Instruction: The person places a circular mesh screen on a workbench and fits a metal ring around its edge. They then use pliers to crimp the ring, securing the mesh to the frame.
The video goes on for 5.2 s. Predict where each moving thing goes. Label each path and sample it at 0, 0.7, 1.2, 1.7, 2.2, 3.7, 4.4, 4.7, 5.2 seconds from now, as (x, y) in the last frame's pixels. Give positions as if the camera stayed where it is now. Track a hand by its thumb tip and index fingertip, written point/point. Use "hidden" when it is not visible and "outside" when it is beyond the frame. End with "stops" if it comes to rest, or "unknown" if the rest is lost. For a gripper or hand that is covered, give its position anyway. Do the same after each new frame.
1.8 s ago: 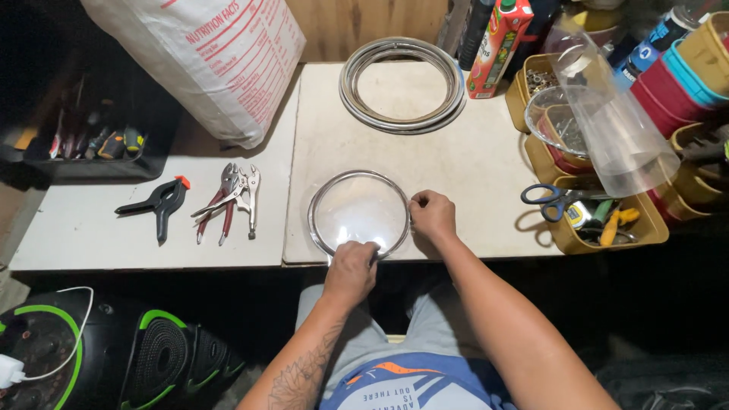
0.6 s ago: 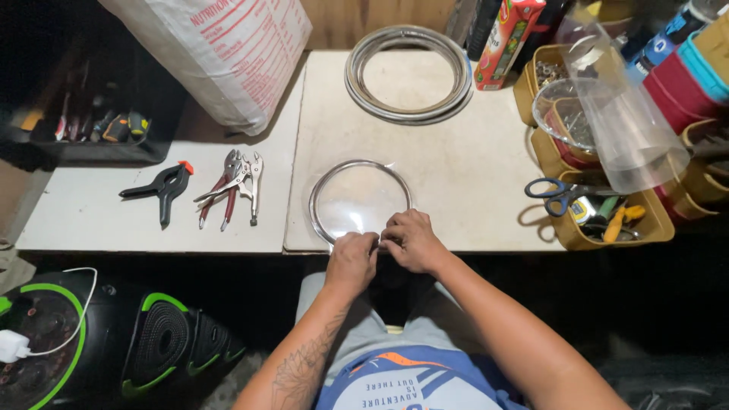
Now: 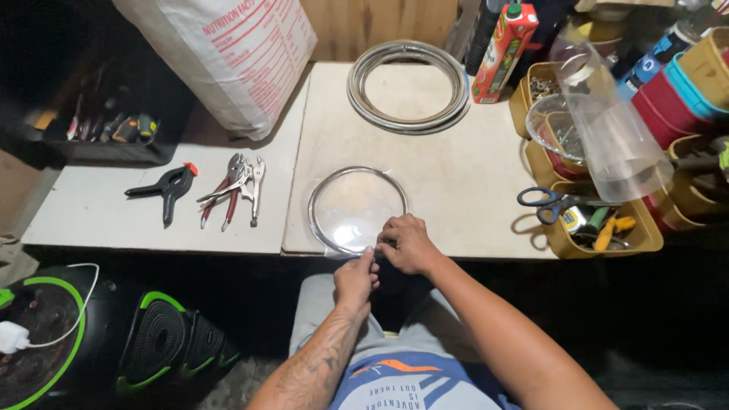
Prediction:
metal ring with clear round screen: (358, 211) (361, 213) (362, 216) (365, 217) (366, 217) (372, 215) stops
left hand: (370, 250)/(375, 263) (363, 252)/(366, 262) (362, 258)/(363, 267) (362, 258)/(364, 264) (344, 262)/(346, 275) (324, 213)/(321, 205) (326, 223)/(317, 213) (367, 265)/(366, 256) (363, 263)/(359, 256)
right hand: (378, 249)/(380, 245) (383, 243)/(379, 241) (374, 261)/(372, 271) stops

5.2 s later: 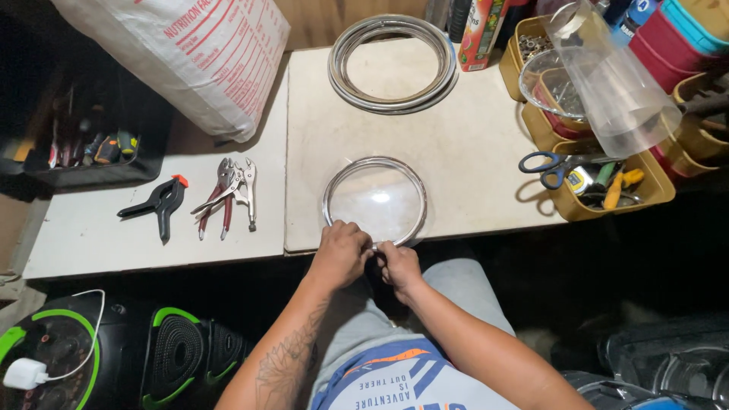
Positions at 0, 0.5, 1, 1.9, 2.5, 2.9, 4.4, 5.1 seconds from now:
left hand: (371, 255)/(367, 248) (370, 252)/(365, 247) (362, 257)/(366, 244) (370, 250)/(367, 251) (343, 245)/(337, 238) (327, 207)/(319, 206) (327, 203)/(317, 196) (266, 221)/(223, 189)

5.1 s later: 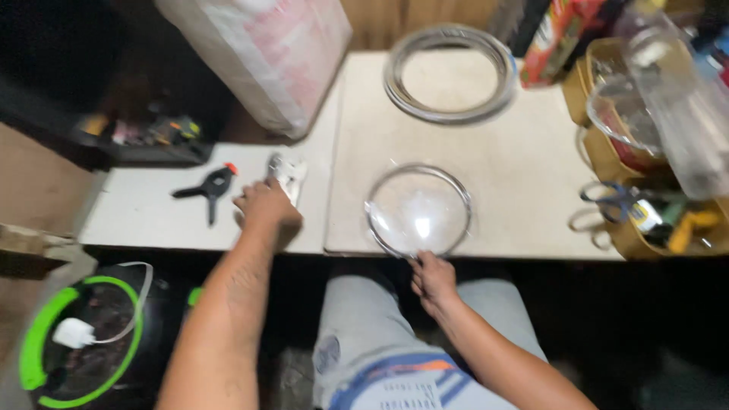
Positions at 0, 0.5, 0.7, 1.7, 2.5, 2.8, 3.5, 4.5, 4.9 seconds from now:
silver locking pliers: (289, 184) (286, 189) (284, 186) (387, 309) (404, 295) stops
left hand: (306, 218)/(269, 181) (280, 193)/(269, 181) (287, 202)/(269, 190) (391, 359)/(400, 322) (404, 334)/(403, 286) (403, 332)/(405, 286) (402, 328)/(407, 309) stops

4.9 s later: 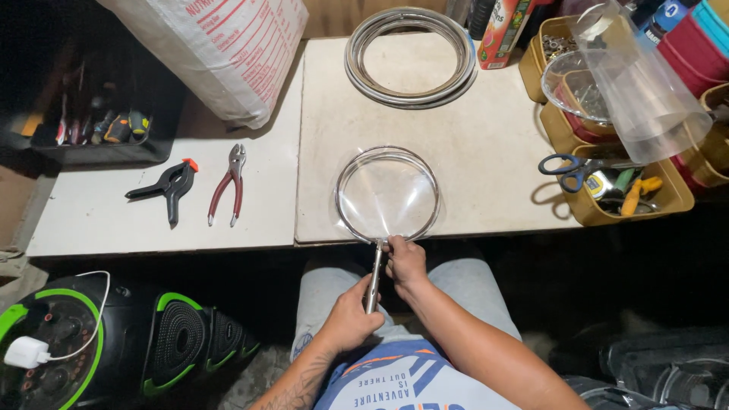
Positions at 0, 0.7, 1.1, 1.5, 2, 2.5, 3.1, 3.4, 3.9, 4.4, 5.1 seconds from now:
silver locking pliers: (375, 279) (375, 280) (375, 278) (371, 274) (377, 279) (365, 303) (382, 281) stops
left hand: (376, 315)/(379, 297) (376, 316)/(381, 303) (374, 315)/(377, 307) (365, 311)/(373, 300) (374, 318)/(391, 292) (356, 338)/(378, 311) (386, 323)/(391, 279) (387, 324)/(393, 281) (388, 320)/(395, 285) (389, 319)/(395, 292) (388, 318)/(395, 294)

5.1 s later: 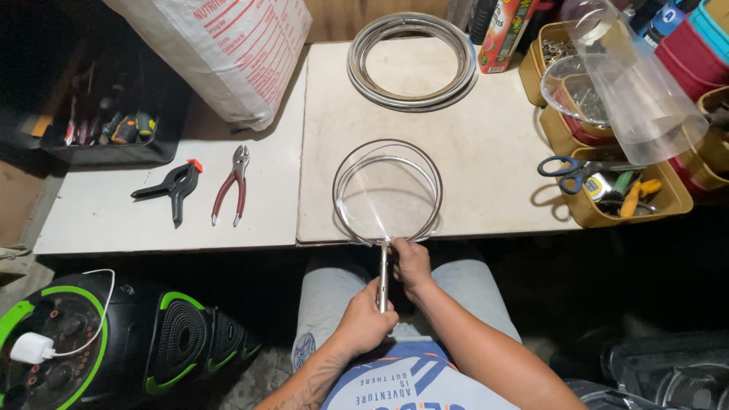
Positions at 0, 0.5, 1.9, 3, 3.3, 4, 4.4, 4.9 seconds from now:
metal ring with clear round screen: (387, 192) (387, 192) (388, 188) (403, 173) (404, 184) (404, 186) stops
silver locking pliers: (383, 279) (384, 279) (387, 273) (409, 271) (410, 274) (411, 278) stops
red-handled pliers: (236, 179) (236, 179) (239, 176) (375, 268) stops
left hand: (388, 315)/(395, 293) (388, 314)/(390, 304) (260, 189)/(225, 175) (366, 296)/(379, 276) (368, 288)/(377, 276) stops
right hand: (393, 238)/(394, 254) (394, 243)/(394, 256) (371, 323)/(377, 326) (394, 314)/(416, 322) (395, 317)/(416, 325) (395, 323)/(420, 329) stops

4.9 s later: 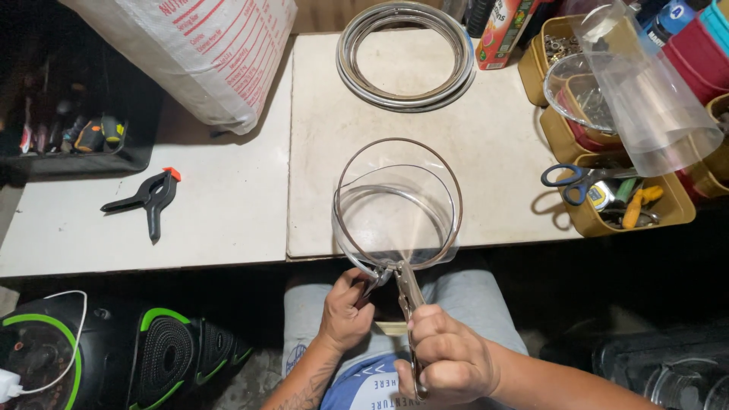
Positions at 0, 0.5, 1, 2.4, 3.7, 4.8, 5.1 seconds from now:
silver locking pliers: (411, 317) (412, 320) (414, 323) (389, 298) (408, 306) (425, 304) (428, 305)
left hand: (363, 300)/(376, 287) (364, 298)/(373, 288) (362, 299)/(375, 289) (360, 331)/(372, 320) (363, 306)/(373, 298) stops
right hand: (397, 367)/(426, 377) (396, 375)/(428, 381) (398, 376)/(428, 383) (373, 351)/(376, 360) (398, 351)/(424, 358) (426, 347)/(462, 344) (426, 346)/(464, 341)

